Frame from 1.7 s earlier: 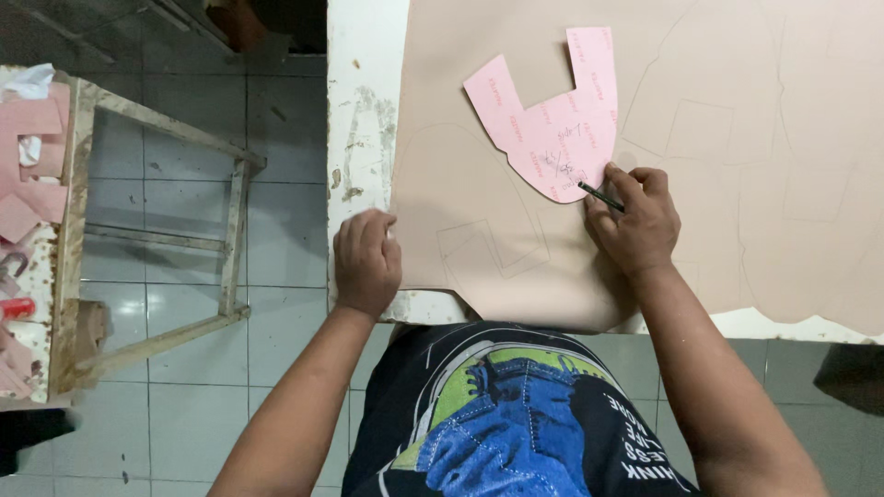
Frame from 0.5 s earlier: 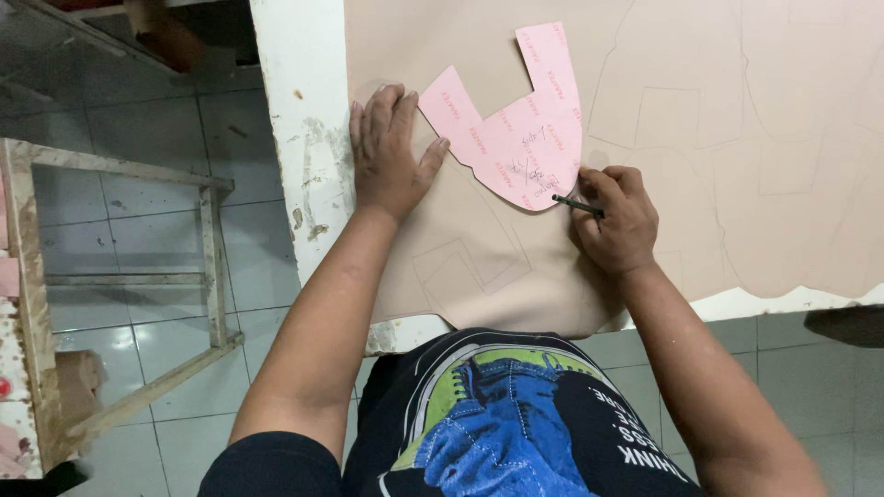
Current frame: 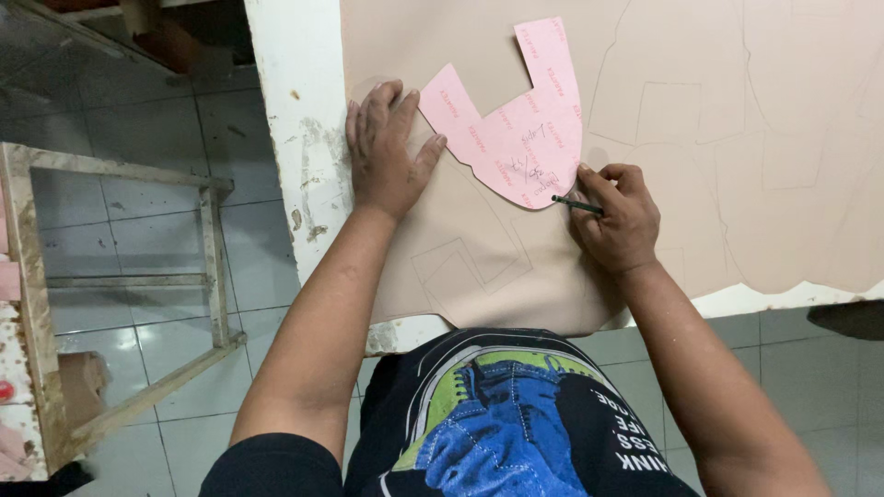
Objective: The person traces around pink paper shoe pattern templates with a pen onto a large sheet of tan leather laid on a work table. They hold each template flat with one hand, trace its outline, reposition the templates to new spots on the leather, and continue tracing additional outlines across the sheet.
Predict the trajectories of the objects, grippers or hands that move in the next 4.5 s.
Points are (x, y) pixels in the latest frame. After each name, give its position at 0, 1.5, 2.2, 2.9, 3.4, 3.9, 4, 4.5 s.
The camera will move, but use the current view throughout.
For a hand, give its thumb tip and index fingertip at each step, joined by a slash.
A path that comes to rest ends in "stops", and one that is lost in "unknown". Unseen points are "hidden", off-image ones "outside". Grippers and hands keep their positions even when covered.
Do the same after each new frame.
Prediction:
dark pen: (579, 204) (465, 206) (360, 178) (388, 193) (365, 197) (570, 80) (599, 49) (546, 29)
pink U-shaped shoe template: hidden outside outside outside outside (446, 35) (463, 17) (437, 18)
left hand: (443, 142)/(414, 96) (382, 256)/(359, 225) (85, 272)/(100, 276) outside outside (375, 172)/(376, 155) (386, 157)/(383, 138) (385, 153)/(371, 122)
right hand: (578, 201)/(580, 166) (467, 215)/(472, 204) (353, 184)/(372, 183) (383, 197)/(392, 189) (365, 203)/(375, 189) (520, 112)/(524, 90) (537, 91)/(540, 67) (516, 68)/(527, 56)

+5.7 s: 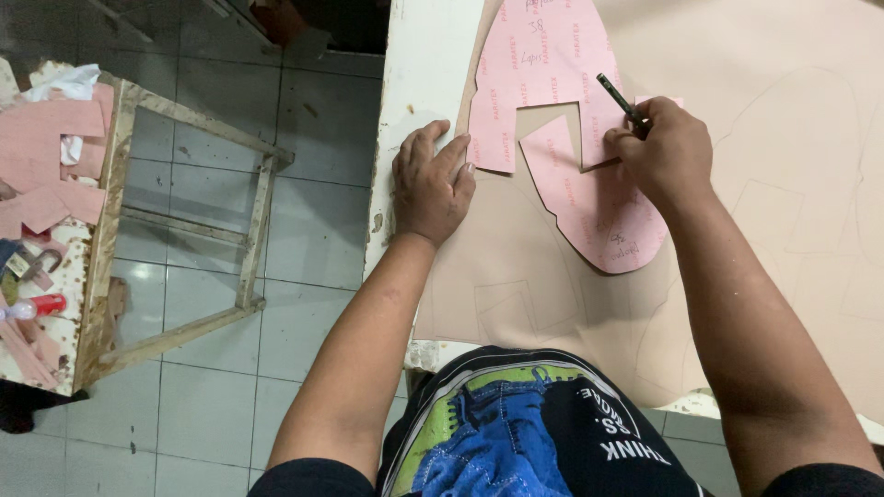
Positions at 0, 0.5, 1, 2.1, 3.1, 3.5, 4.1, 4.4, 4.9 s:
dark pen: (622, 102) (614, 108) (617, 108) (713, 172) (721, 246) (695, 260) (686, 262) (678, 261) (678, 255)
pink U-shaped shoe template: (544, 58) (544, 62) (543, 62) (547, 72) (548, 72) (549, 73) stops
left hand: (469, 172)/(466, 140) (475, 171)/(467, 142) (520, 179)/(500, 151) (528, 181)/(520, 143) (532, 198)/(525, 143) (531, 198)/(524, 142) (510, 181)/(494, 132) (512, 183)/(519, 141) (532, 186)/(525, 144)
right hand: (611, 136)/(630, 128) (609, 141)/(632, 127) (612, 140)/(633, 126) (673, 203)/(681, 191) (671, 261)/(673, 246) (657, 270)/(664, 253) (646, 272)/(668, 251) (648, 272)/(661, 249) (648, 271)/(667, 240)

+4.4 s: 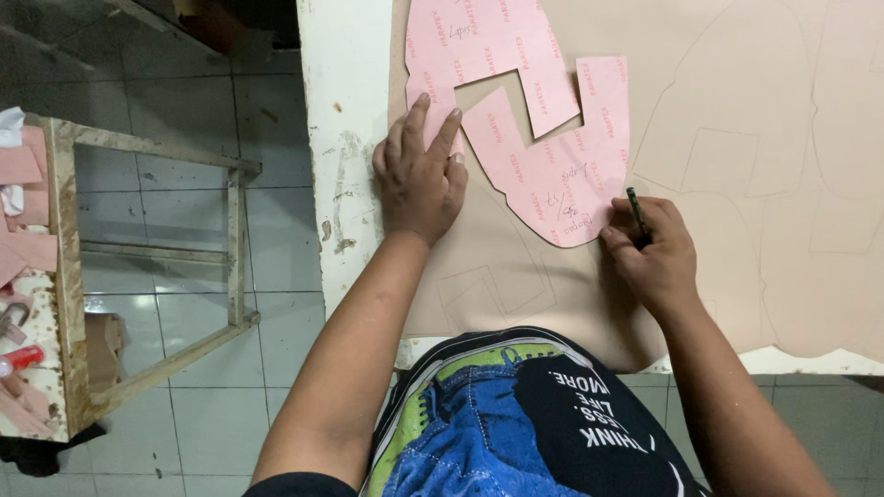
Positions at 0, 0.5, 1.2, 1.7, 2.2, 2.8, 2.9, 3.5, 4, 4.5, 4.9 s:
left hand: (457, 162)/(456, 118) (477, 162)/(462, 119) (481, 164)/(462, 115) (483, 168)/(466, 114) (477, 164)/(466, 118) (477, 163)/(467, 118) (477, 164)/(467, 119) (476, 163)/(466, 119) (468, 166)/(460, 122) stops
right hand: (608, 231)/(619, 205) (608, 230)/(624, 195) (611, 222)/(622, 196) (592, 245)/(622, 198) (592, 247)/(618, 198) (591, 247)/(618, 205) (591, 246)/(618, 207) (593, 247)/(618, 199) (589, 248)/(614, 204) (591, 248)/(616, 205) (593, 242)/(618, 210)

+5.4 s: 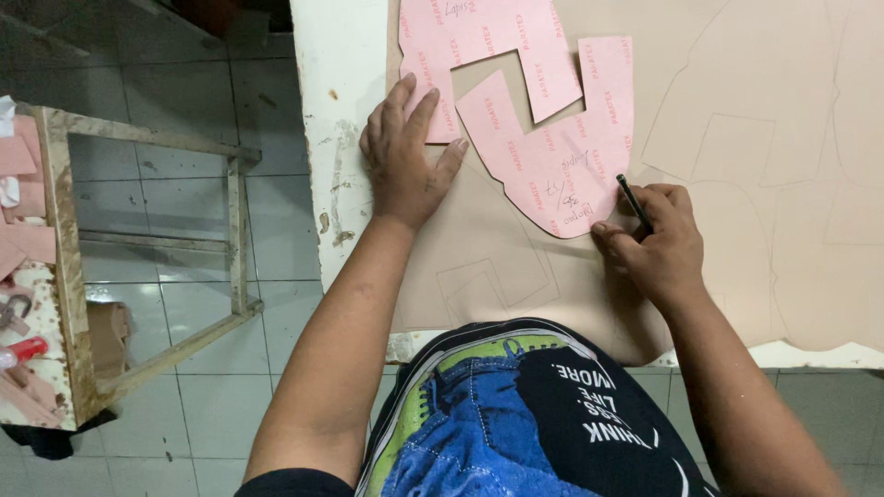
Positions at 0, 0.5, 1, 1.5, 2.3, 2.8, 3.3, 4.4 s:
dark pen: (634, 204) (629, 207) (645, 204) (676, 194) (669, 169) (645, 172) (646, 174) (639, 167)
left hand: (463, 147)/(436, 96) (461, 146)/(441, 106) (472, 154)/(457, 97) (482, 157)/(462, 107) (484, 164)/(465, 105) (482, 161)/(464, 104) (481, 154)/(462, 105) (530, 204)/(529, 164)
right hand: (598, 228)/(624, 195) (596, 229)/(622, 196) (601, 230)/(633, 193) (618, 219)/(626, 206) (622, 193)/(628, 206) (617, 192)/(632, 205) (619, 189)/(633, 204) (612, 192)/(634, 210)

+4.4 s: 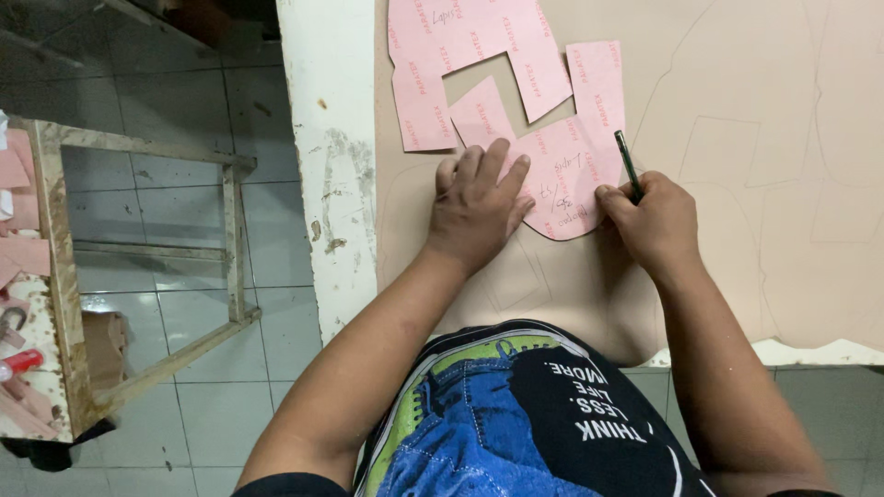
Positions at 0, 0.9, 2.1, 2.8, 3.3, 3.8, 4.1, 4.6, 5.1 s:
dark pen: (627, 166) (667, 48) (621, 12) (669, 20) (632, 60) (628, 60) (567, 51) outside outside
left hand: (522, 204)/(520, 165) (529, 221)/(535, 182) (529, 225)/(525, 184) (530, 221)/(536, 179) (530, 224)/(484, 155) (532, 227)/(488, 163) stops
right hand: (602, 191)/(624, 207) (652, 92)/(642, 83) (595, 59)/(596, 63) (638, 73)/(630, 65) (619, 100)/(628, 54) (623, 101)/(623, 43) (553, 71)/(576, 27) (469, 58)/outside (483, 47)/(516, 11)

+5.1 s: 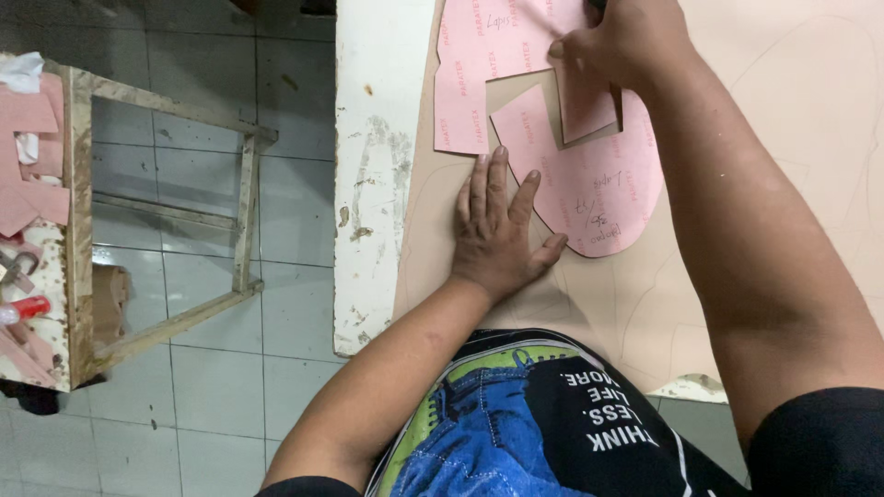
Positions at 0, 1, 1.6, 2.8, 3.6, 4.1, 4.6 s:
dark pen: (597, 6) hidden (563, 79) (505, 83) (585, 42) (599, 66) (654, 95)
left hand: (560, 239)/(530, 173) (559, 240)/(514, 169) (567, 241)/(569, 199) (555, 211)/(566, 173) (570, 186)/(564, 158) (565, 221)/(568, 165) (563, 215)/(570, 164)
right hand: (541, 52)/(580, 20) (566, 40)/(587, 16) (553, 125)/(558, 121) (489, 106)/(501, 99) (556, 62)/(567, 60) (568, 74)/(576, 76) (623, 111)/(633, 112)

